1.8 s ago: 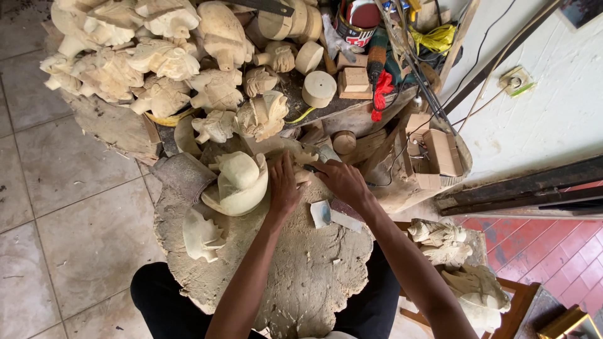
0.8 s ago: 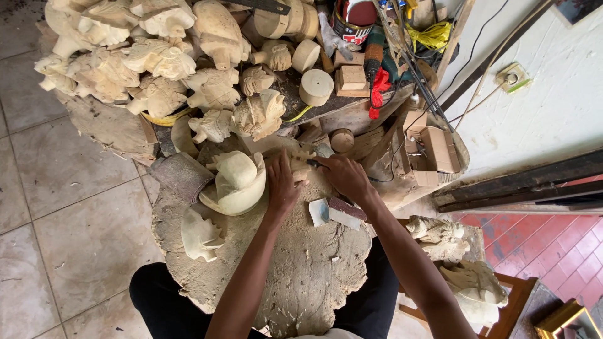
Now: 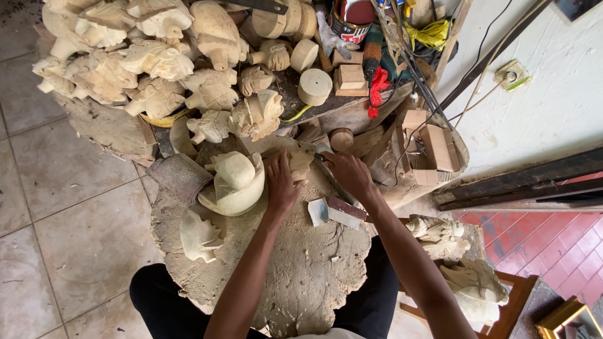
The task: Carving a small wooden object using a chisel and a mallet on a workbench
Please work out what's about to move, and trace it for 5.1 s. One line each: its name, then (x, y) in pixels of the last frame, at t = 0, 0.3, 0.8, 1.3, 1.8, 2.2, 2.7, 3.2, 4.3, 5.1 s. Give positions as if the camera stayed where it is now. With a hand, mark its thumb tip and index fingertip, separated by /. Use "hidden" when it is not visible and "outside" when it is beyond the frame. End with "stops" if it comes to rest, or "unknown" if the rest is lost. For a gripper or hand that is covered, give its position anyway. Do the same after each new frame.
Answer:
black corded rotary carving tool: (333, 165) (332, 169) (334, 170) (333, 169) (333, 168) (333, 169) (335, 172) (333, 178) (324, 163) (320, 166)
right hand: (326, 163)/(322, 156) (322, 169)/(317, 161) (322, 171)/(319, 160) (322, 165)/(320, 155) (324, 165)/(320, 155) (323, 165)/(320, 155) (327, 171)/(324, 159) (323, 176)/(318, 163) (317, 165)/(309, 154) (310, 171)/(306, 161)

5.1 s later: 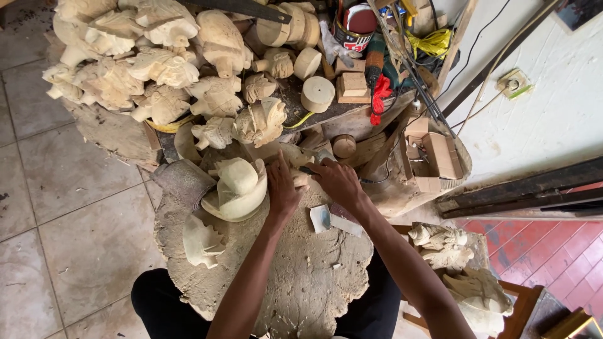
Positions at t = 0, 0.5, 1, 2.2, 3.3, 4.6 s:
black corded rotary carving tool: (322, 173) (324, 173) (329, 171) (337, 174) (325, 179) (332, 182)
right hand: (313, 178)/(308, 168) (315, 175)/(308, 164) (322, 173)/(316, 161) (331, 172)/(329, 160) (317, 180)/(310, 173) (323, 186)/(318, 174)

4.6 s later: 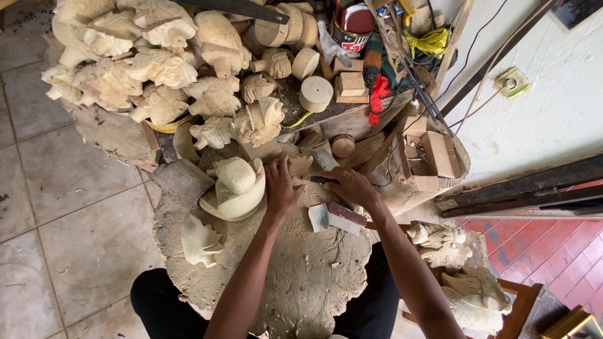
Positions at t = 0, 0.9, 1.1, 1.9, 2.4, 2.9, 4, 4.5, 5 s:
black corded rotary carving tool: (330, 181) (329, 180) (333, 174) (331, 173) (331, 171) (329, 171) (322, 174) stops
left hand: (306, 188)/(287, 158) (305, 189)/(288, 158) (305, 191)/(288, 155) (300, 180)/(296, 156) (308, 188)/(305, 154) (313, 184)/(298, 162) (315, 177)/(301, 154) (311, 174)/(297, 152) (310, 171)/(295, 151)
right hand: (321, 185)/(316, 173) (319, 183)/(311, 169) (325, 175)/(322, 162) (324, 175)/(319, 160) (327, 173)/(324, 157) (322, 172)/(319, 156) (316, 178)/(309, 163) stops

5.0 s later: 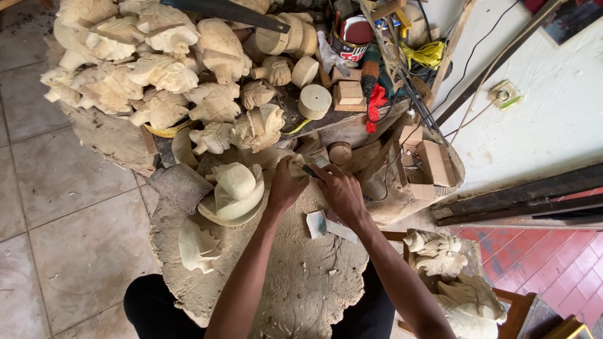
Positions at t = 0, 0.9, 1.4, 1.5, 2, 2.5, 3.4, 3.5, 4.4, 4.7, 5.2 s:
black corded rotary carving tool: (321, 176) (328, 171) (330, 170) (329, 166) (329, 167) (331, 170) stops
right hand: (317, 181)/(310, 167) (323, 175)/(317, 163) (323, 173)/(315, 160) (323, 168)/(316, 156) (326, 168)/(319, 155) (321, 172)/(315, 162) (320, 172)/(310, 164) (319, 170)/(311, 162) (321, 174)/(312, 163) (320, 172)/(311, 159) (316, 177)/(307, 164)

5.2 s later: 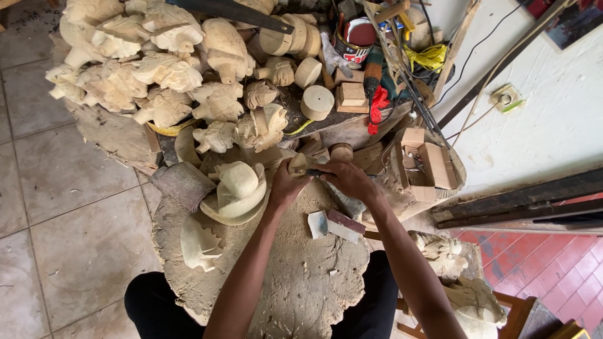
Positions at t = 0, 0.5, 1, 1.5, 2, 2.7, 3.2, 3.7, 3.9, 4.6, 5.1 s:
black corded rotary carving tool: (328, 172) (327, 172) (331, 170) (332, 174) (338, 175) (336, 186) stops
left hand: (323, 177)/(306, 160) (319, 176)/(302, 161) (315, 180)/(300, 161) (310, 184)/(299, 159) (311, 186)/(303, 161) (309, 187)/(303, 164) stops
right hand: (317, 178)/(309, 164) (317, 176)/(310, 163) (324, 174)/(316, 163) (323, 178)/(317, 168) (329, 177)/(322, 167) (328, 188)/(322, 177) (323, 185)/(318, 175) stops

